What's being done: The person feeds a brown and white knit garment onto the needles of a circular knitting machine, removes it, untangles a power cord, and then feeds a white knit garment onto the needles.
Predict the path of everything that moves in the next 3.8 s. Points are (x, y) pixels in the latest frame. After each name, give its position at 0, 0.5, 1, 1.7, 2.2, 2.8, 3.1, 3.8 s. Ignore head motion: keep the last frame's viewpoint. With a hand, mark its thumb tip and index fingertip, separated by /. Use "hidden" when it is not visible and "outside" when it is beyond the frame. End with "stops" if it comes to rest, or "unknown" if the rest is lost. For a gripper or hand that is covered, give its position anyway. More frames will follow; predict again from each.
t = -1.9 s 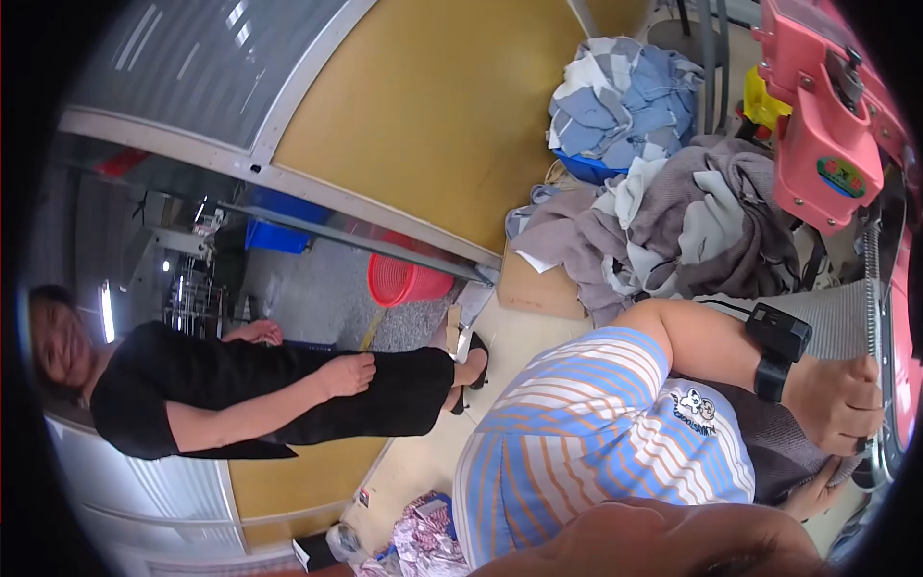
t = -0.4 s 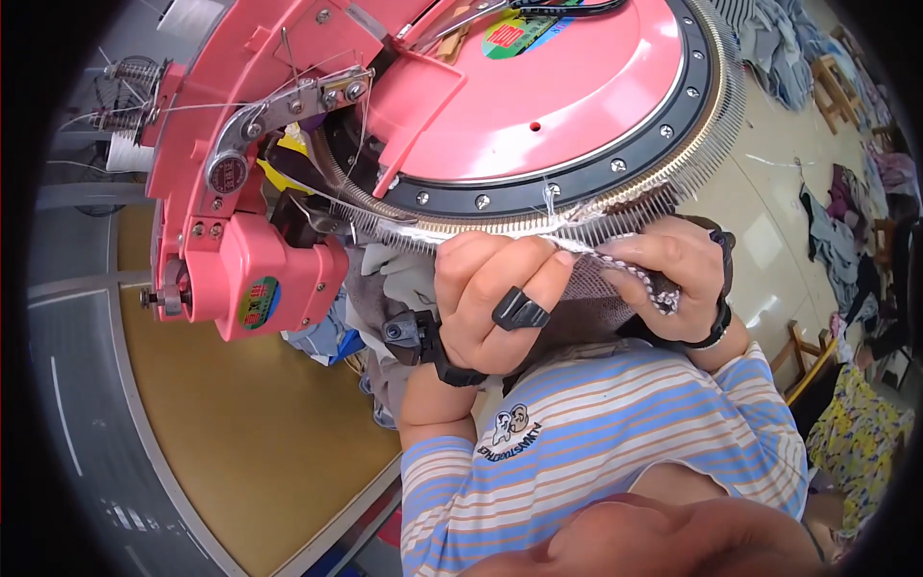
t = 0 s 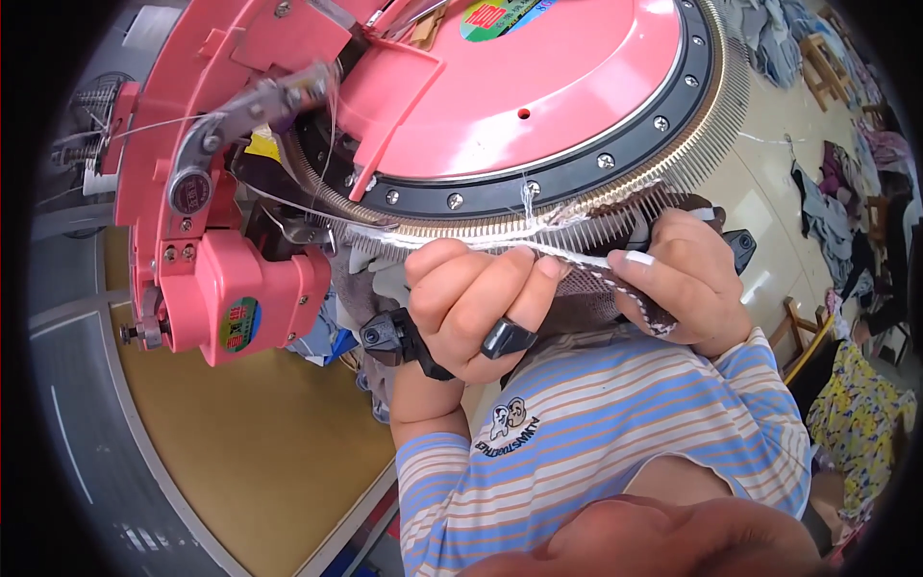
brown and white knit garment: (584, 293) (581, 280) (566, 265) (583, 277) (616, 272) (584, 284) (563, 285) (564, 291)
left hand: (542, 269)/(557, 255) (543, 269)/(553, 265) (529, 259)/(549, 248) (551, 263)/(559, 262) (557, 268)/(574, 265) (525, 264)/(543, 255) (504, 261)/(520, 251) (517, 271)/(536, 260)
right hand: (609, 282)/(613, 257) (604, 276)/(619, 249) (575, 266)/(608, 252) (621, 264)/(620, 234) (678, 345)/(718, 317) (656, 300)/(680, 285) (634, 321)/(656, 303) (628, 314)/(646, 292)

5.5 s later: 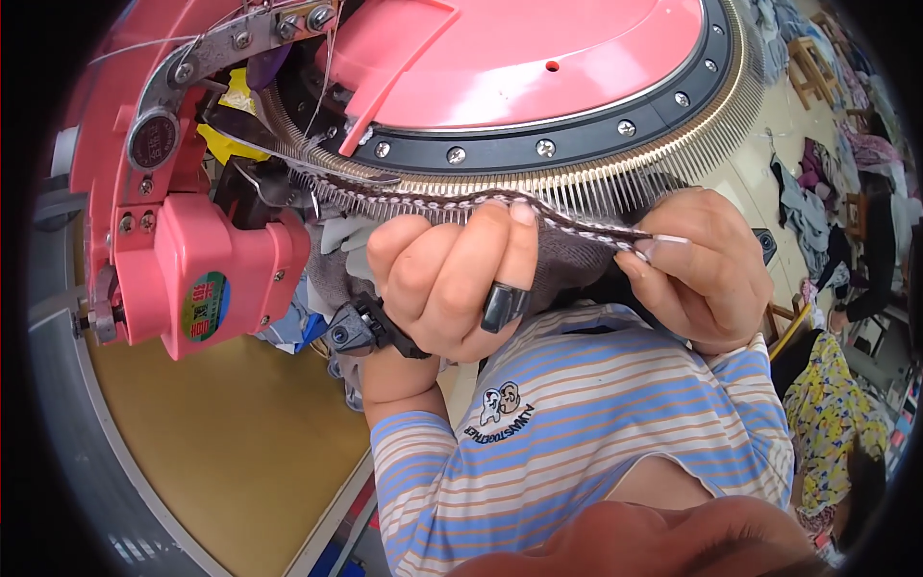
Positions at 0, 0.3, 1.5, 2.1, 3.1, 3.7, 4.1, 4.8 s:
brown and white knit garment: (565, 260) (563, 262) (557, 270) (535, 263) (546, 256) (563, 265) (573, 256) (558, 261)
left hand: (507, 224)/(528, 210) (510, 221)/(536, 206) (489, 232)/(505, 220) (477, 238)/(497, 221) (496, 238)/(518, 221) (514, 224)/(548, 233) (523, 230)/(549, 218) (502, 231)/(518, 218)
right hand: (613, 255)/(648, 242) (610, 254)/(614, 231) (649, 311)/(684, 299) (596, 269)/(633, 251) (593, 261)/(628, 248) (609, 263)/(633, 238) (615, 259)/(656, 242) (629, 311)/(664, 297)

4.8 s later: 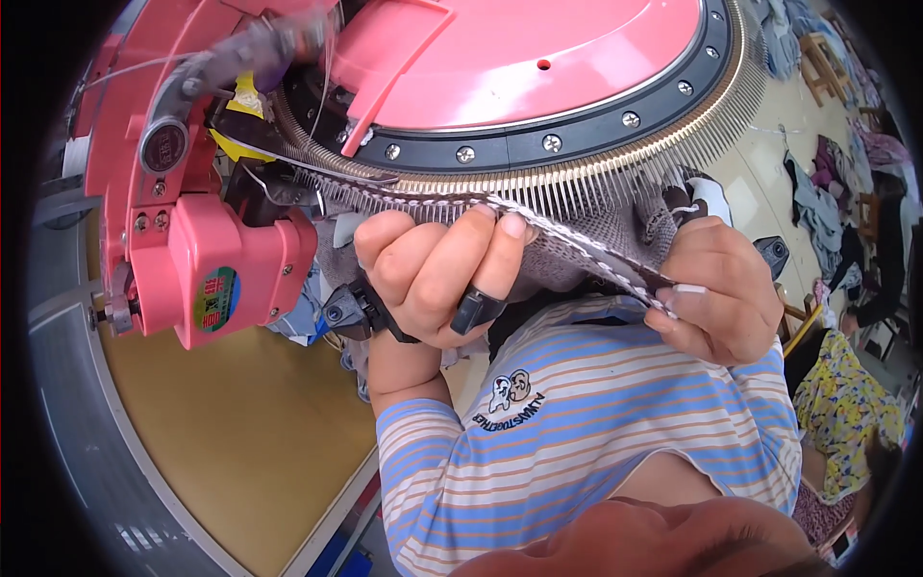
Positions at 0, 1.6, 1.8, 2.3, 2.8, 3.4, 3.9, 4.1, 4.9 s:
brown and white knit garment: (562, 254) (564, 150) (561, 135) (542, 145) (532, 156) (511, 167) (538, 153) (507, 170) (496, 172)
black power cord with adapter: hidden (515, 357) (516, 337) (495, 369) (502, 356) (503, 333) stops
left hand: (509, 225)/(523, 212) (508, 394)/(542, 386) (508, 351)/(518, 349) (459, 381)/(464, 382) (475, 383)/(474, 386) (379, 325)/(374, 328) (471, 286)/(460, 306) (452, 317)/(445, 324) (515, 351)/(509, 355)
right hand: (634, 305)/(667, 290) (697, 136)/(696, 110) (693, 136)/(695, 113) (699, 156)/(703, 138) (681, 166)/(683, 150) (680, 172)/(675, 147) (670, 154)/(674, 122) (665, 147)/(670, 115) (665, 142)/(665, 111)

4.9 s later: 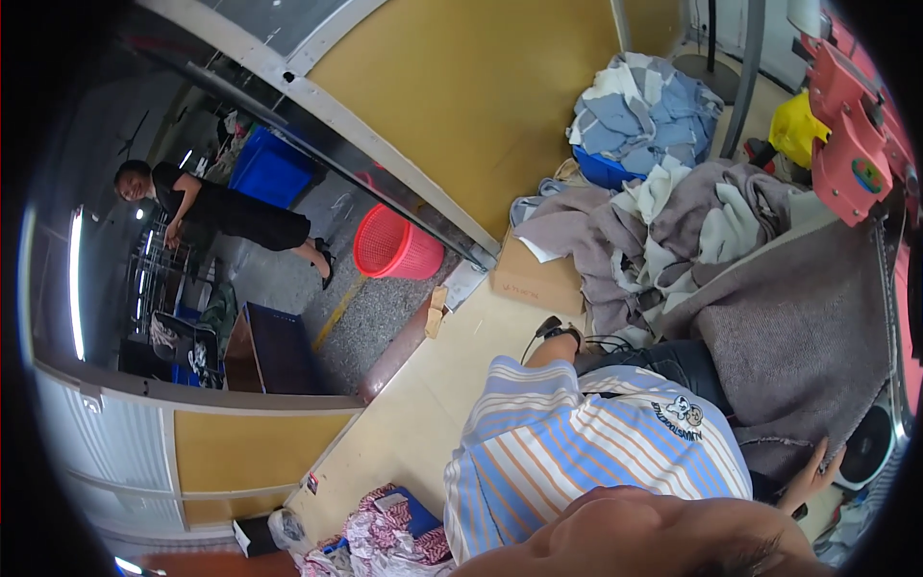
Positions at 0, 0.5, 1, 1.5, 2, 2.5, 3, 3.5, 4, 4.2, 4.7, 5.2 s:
brown and white knit garment: (793, 325) (800, 353) (804, 359) (802, 356) (804, 347) (804, 347) (801, 338) (810, 347) (856, 419) (859, 419) (876, 424) (880, 427)
black power cord with adapter: (606, 343) (615, 342) (618, 294) (541, 272) (500, 269) (527, 300) (534, 317) (575, 320) stops
left hand: (585, 357)/(577, 351) (593, 316)/(584, 323) (537, 230)/(539, 245) (427, 202)/(435, 217) (403, 205)/(412, 218) (466, 279)/(467, 286) (533, 346)/(530, 349) (554, 296)/(550, 287) (882, 406)/(899, 412) (877, 402)/(891, 410) (876, 386)/(886, 402) (884, 399)/(892, 409)
right hand: (826, 447)/(839, 442) (819, 461)/(832, 453) (819, 459)/(832, 448) (822, 459)/(836, 448) (821, 460)/(838, 451) (822, 460)/(836, 451) (823, 453)/(839, 445) (821, 453)/(832, 445) (835, 443)/(854, 448) (841, 438)/(860, 445) (853, 466)/(871, 474) (863, 449)/(875, 464)

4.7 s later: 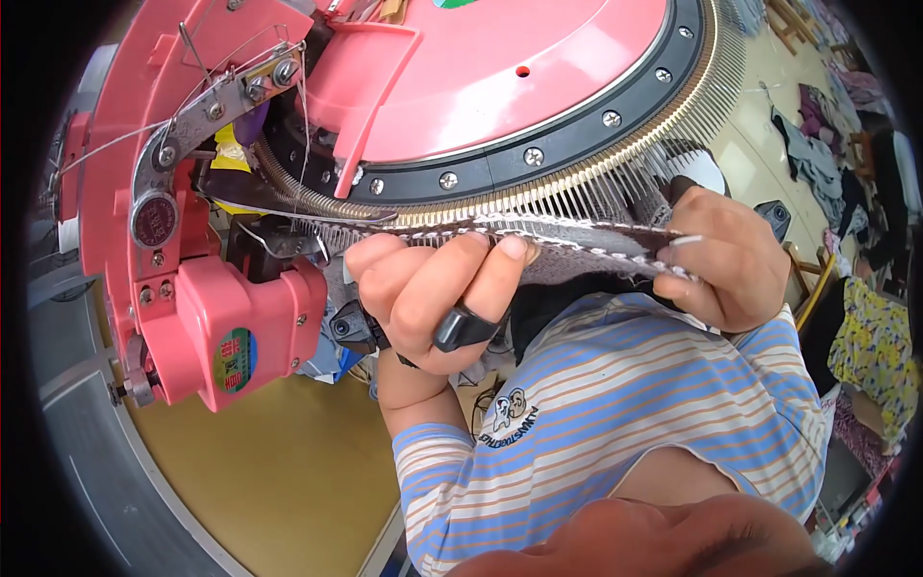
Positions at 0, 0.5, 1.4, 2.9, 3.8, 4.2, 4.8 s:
brown and white knit garment: (570, 252) (579, 224) (592, 246) (581, 240) (630, 241) (578, 243) (583, 274)
left hand: (507, 240)/(529, 242) (528, 224)/(546, 211) (504, 229)/(535, 224) (517, 223)/(549, 217) (549, 236)/(571, 224) (481, 227)/(488, 219) (491, 231)/(496, 217)
right hand: (636, 288)/(666, 252) (614, 248)/(651, 214) (657, 304)/(703, 287) (661, 263)/(667, 236) (736, 291)/(760, 276) (691, 313)/(690, 287) (704, 322)/(715, 293)

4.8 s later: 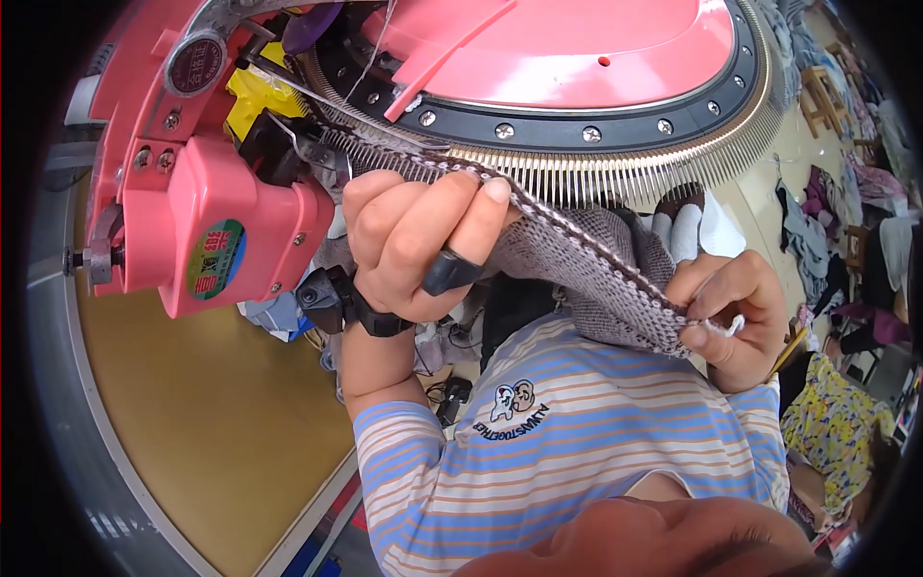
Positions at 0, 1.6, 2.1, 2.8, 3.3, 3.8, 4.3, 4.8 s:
brown and white knit garment: (577, 260) (561, 250) (590, 257) (580, 249) (576, 258) (599, 251) (613, 264) (572, 267)
left hand: (495, 201)/(509, 184) (489, 222)/(510, 207) (499, 207)/(524, 198) (520, 194)/(554, 190) (522, 192)/(549, 193) (533, 199)/(564, 188) (578, 197)/(577, 176) (573, 176)/(565, 161)
right hand: (680, 333)/(696, 307) (643, 323)/(659, 303) (675, 280)/(695, 263) (607, 244)/(625, 208) (594, 249)/(601, 214) (644, 270)/(665, 246) (647, 241)/(627, 220) (634, 241)/(606, 216)

